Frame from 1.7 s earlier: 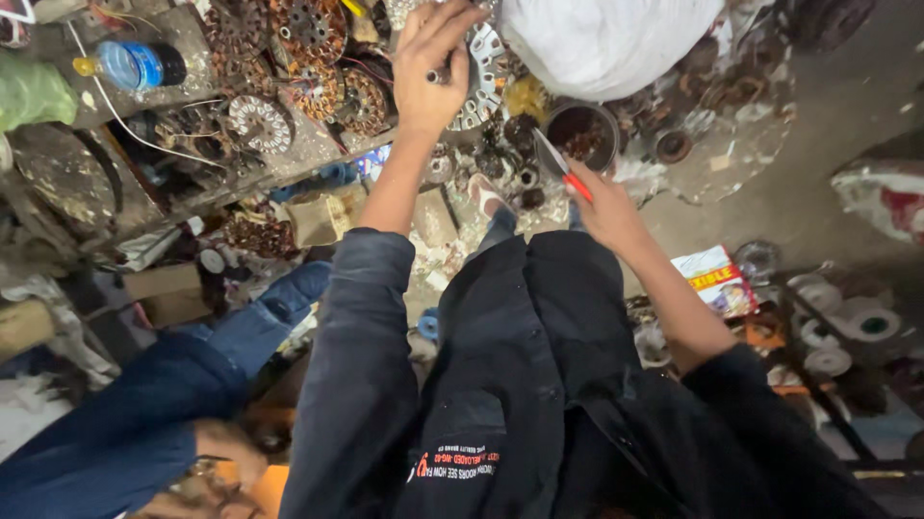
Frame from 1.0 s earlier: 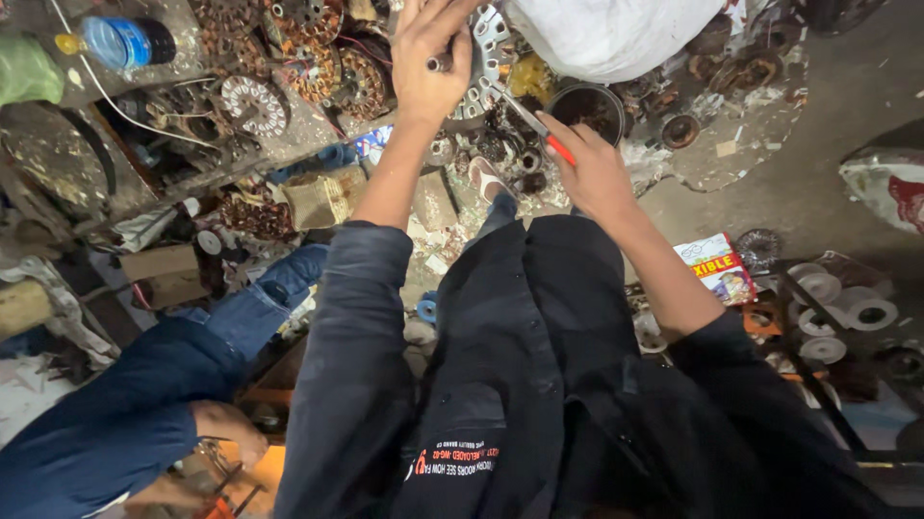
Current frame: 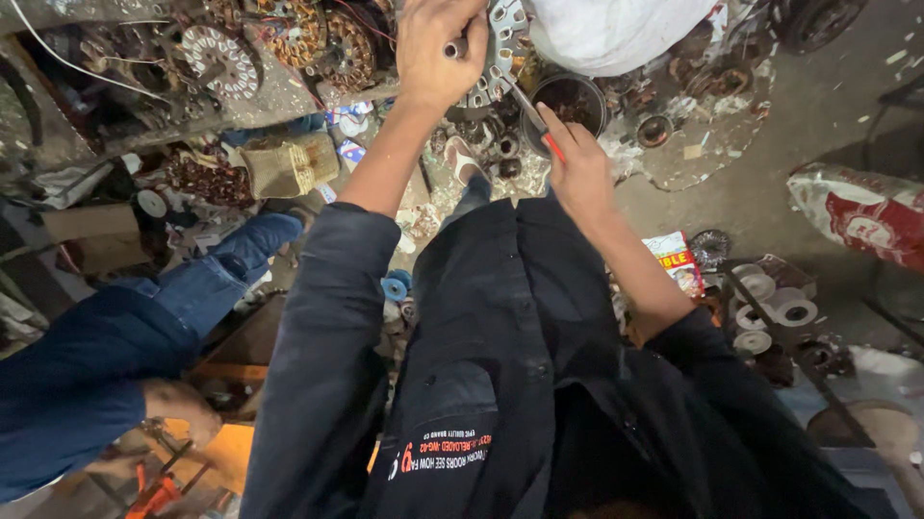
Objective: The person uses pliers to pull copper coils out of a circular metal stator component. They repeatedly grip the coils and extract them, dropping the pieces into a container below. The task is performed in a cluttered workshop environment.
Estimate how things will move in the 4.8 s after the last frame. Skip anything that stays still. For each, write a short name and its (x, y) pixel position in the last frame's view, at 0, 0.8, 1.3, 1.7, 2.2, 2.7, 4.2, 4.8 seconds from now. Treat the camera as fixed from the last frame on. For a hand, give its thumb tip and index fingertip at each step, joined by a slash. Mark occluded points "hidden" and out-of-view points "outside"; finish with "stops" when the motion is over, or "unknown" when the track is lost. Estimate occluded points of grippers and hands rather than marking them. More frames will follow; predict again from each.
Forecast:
red-handled long-nose pliers: (546, 136) (554, 131) (546, 135) (552, 113) (558, 114) (527, 129) (519, 101) (530, 59)
round slotted silver stator with shaft: (471, 50) (485, 44) (470, 60) (471, 47) (483, 29) (474, 50) (471, 26) (484, 23)
left hand: (476, 18)/(481, 4) (489, 14)/(493, 3) (473, 22)/outside (475, 19)/outside (483, 17)/outside (479, 16)/outside outside outside
right hand: (549, 142)/(543, 104) (550, 152)/(554, 135) (552, 148)/(556, 142) (559, 130)/(566, 121) (537, 141)/(554, 159) (517, 131)/(530, 111) (512, 113)/(518, 99) (519, 78)/(527, 68)

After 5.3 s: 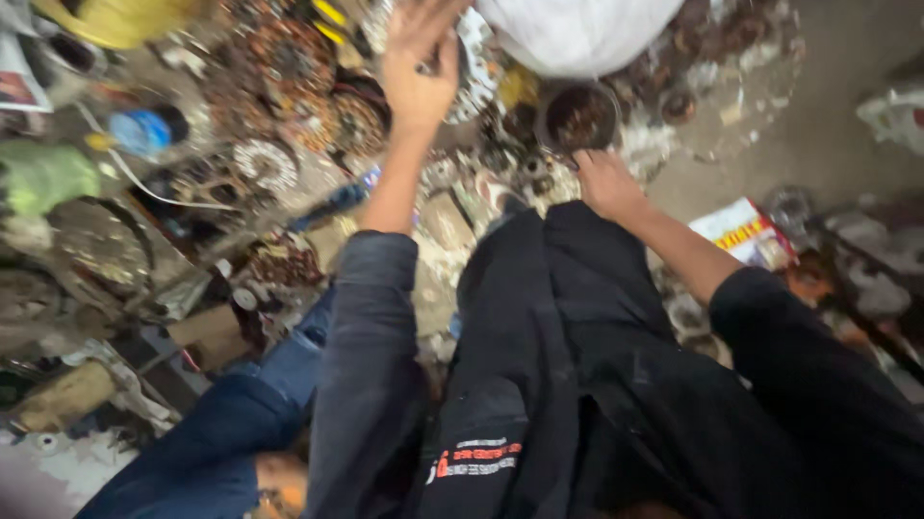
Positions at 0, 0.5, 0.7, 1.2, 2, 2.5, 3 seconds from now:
red-handled long-nose pliers: (587, 144) (645, 194) (660, 187) (571, 171) (544, 152) (546, 155) (539, 144)
round slotted silver stator with shaft: (449, 68) (461, 74) (466, 76) (466, 76) (469, 85) (472, 90) (458, 81)
right hand: (580, 172)/(579, 157) (633, 201)/(637, 191) (648, 183)/(649, 182) (575, 184)/(559, 184) (544, 157)/(541, 173) (539, 170)/(541, 179) (535, 162)/(535, 172)

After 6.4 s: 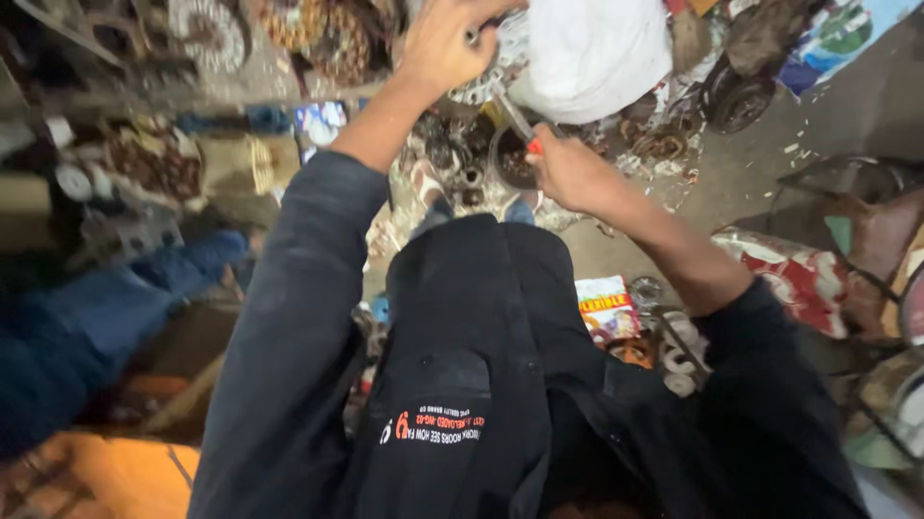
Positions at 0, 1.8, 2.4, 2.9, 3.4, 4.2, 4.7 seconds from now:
red-handled long-nose pliers: (528, 140) (525, 153) (515, 147) (524, 133) (541, 105) (534, 113) (530, 103)
round slotted silver stator with shaft: (482, 48) (491, 59) (486, 52) (501, 55) (510, 51) (503, 39) (498, 35)
left hand: (497, 27)/(510, 0) (499, 38)/(533, 8) (489, 40)/(524, 6) (507, 38)/(539, 7) (514, 25)/outside (511, 23)/outside (504, 17)/outside
right hand: (533, 162)/(543, 148) (522, 155)/(527, 173) (508, 157)/(507, 161) (518, 139)/(524, 130) (533, 117)/(538, 97) (524, 119)/(533, 111) (528, 112)/(539, 102)

